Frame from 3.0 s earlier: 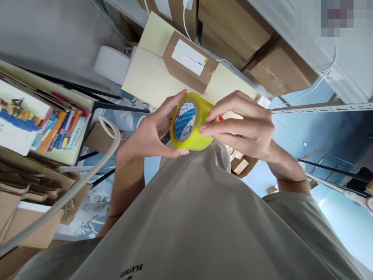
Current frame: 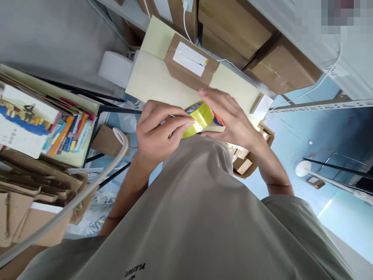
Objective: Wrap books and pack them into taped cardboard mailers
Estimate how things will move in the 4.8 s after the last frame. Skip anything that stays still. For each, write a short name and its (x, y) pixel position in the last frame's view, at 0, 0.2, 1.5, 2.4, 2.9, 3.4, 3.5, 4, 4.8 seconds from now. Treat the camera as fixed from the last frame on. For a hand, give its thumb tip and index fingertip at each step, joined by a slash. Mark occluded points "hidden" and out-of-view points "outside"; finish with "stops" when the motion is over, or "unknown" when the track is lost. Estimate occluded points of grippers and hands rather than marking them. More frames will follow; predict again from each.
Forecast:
yellowish clear tape roll: (198, 119) (198, 125) (182, 113) (186, 91) (192, 87) (200, 61) (201, 61) (195, 67) (195, 67)
orange and blue tape dispenser: (218, 120) (218, 120) (218, 120) (218, 120) (218, 120) (218, 120) (218, 120) (218, 120) (224, 101)
left hand: (189, 128)/(193, 123) (188, 130)/(191, 122) (155, 47)/(152, 55) outside (133, 4)/(138, 18) (138, 24)/(138, 36) (140, 27)/(139, 40) (145, 43)/(141, 51) (141, 44)/(138, 52)
right hand: (201, 134)/(197, 96) (201, 120)/(191, 107) (182, 105)/(182, 115) (190, 95)/(194, 100) (202, 94)/(203, 104) (211, 63)/(212, 74) (211, 63)/(212, 72) (211, 72)/(216, 80) (214, 102)/(214, 108)

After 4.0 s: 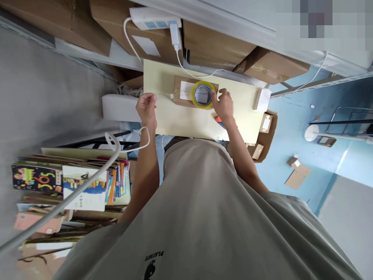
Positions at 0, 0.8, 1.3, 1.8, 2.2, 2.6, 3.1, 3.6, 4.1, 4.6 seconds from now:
orange and blue tape dispenser: (220, 121) (235, 114) (220, 119) (218, 121) (199, 110) (204, 113) (204, 108) (203, 105) stops
right hand: (215, 92)/(219, 94) (229, 120)/(226, 121) (217, 137)/(215, 121) (216, 128)/(221, 133) (205, 111)/(203, 109) (206, 109)/(203, 109) (209, 107)/(204, 107) (208, 104)/(205, 104) (205, 104)/(203, 100) (200, 107)/(200, 105)

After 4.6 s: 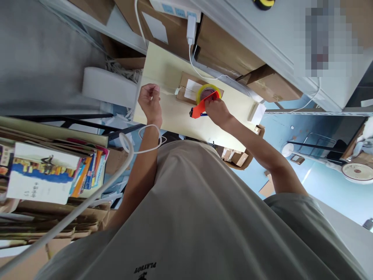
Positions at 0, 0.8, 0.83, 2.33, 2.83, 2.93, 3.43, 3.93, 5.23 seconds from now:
yellowish clear tape roll: (207, 96) (209, 100) (210, 101) (231, 129) (235, 128) (234, 128) (226, 124) (230, 118) (241, 95)
orange and blue tape dispenser: (203, 106) (203, 111) (204, 112) (221, 138) (222, 139) (221, 139) (215, 133) (218, 126) (226, 91)
left hand: (156, 82)/(153, 87) (158, 72)/(154, 77) (158, 70)/(154, 75) (252, 149)/(252, 152) unknown
right hand: (201, 109)/(201, 106) (203, 114)/(205, 108) (203, 115)/(205, 107) (215, 146)/(217, 138) (215, 149)/(219, 140) (213, 149)/(219, 140) (211, 137)/(213, 130) (210, 129)/(218, 127) (215, 95)/(236, 96)

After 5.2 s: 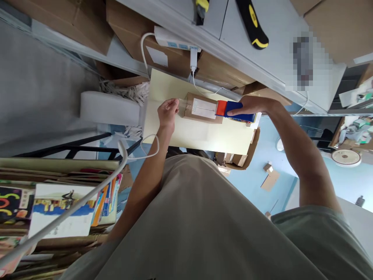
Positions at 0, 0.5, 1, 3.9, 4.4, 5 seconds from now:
yellowish clear tape roll: (249, 117) (245, 115) (249, 119) (230, 136) (231, 150) (230, 162)
orange and blue tape dispenser: (232, 110) (227, 108) (229, 113) (225, 138) (227, 158) (226, 169)
cardboard mailer with white label: (203, 109) (203, 109) (205, 111) (205, 122) (205, 118) (205, 118)
left hand: (180, 97)/(176, 101) (182, 99)/(180, 104) (192, 101)/(184, 93) (199, 135)/(197, 124) (234, 162)/(233, 151) (222, 172)/(220, 168)
right hand: (224, 115)/(240, 112) (219, 114)/(236, 115) (218, 120)/(228, 121) (222, 141)/(222, 139) (223, 166)/(228, 158) (223, 178)/(226, 166)

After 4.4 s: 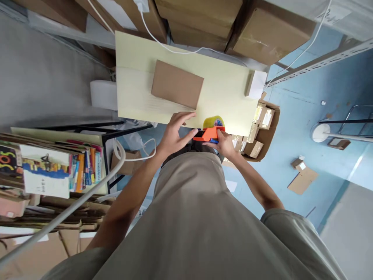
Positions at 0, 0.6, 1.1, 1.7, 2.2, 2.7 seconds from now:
yellowish clear tape roll: (214, 124) (214, 141) (214, 147) (232, 127) (229, 110) (226, 105)
orange and blue tape dispenser: (209, 135) (209, 150) (205, 153) (223, 131) (219, 115) (218, 111)
left hand: (197, 130)/(198, 117) (196, 150)/(193, 145) (192, 151)/(191, 152) (187, 129)/(183, 127) (179, 110)/(181, 112) (175, 105)/(170, 97)
right hand: (201, 144)/(211, 135) (203, 160)/(211, 147) (204, 162)/(213, 153) (217, 137)/(229, 129) (213, 119)/(224, 114) (213, 116)/(222, 112)

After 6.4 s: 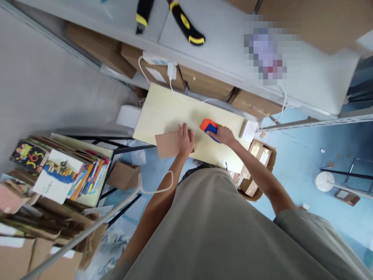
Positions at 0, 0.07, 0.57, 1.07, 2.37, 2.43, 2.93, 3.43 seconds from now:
yellowish clear tape roll: hidden hidden (247, 31) (231, 38) hidden hidden hidden (228, 58)
orange and blue tape dispenser: (210, 128) (210, 129) (222, 30) (206, 31) hidden hidden hidden (219, 56)
cardboard mailer with white label: (174, 143) (172, 144) (171, 147) (171, 147) (176, 142) (177, 142) (186, 138) (188, 137)
left hand: (195, 131)/(190, 123) (198, 131)/(195, 123) (227, 92)/(233, 69) (209, 115)/(212, 102) (172, 151)/(166, 151) (171, 150)/(166, 151) (181, 137)/(176, 133) unknown
right hand: (207, 132)/(214, 132) (208, 132)/(214, 132) (216, 47)/(229, 47) (191, 29)/(202, 37) (192, 153)/(192, 142) (192, 152)/(192, 141) (196, 139)/(202, 143) (204, 137)/(203, 141)

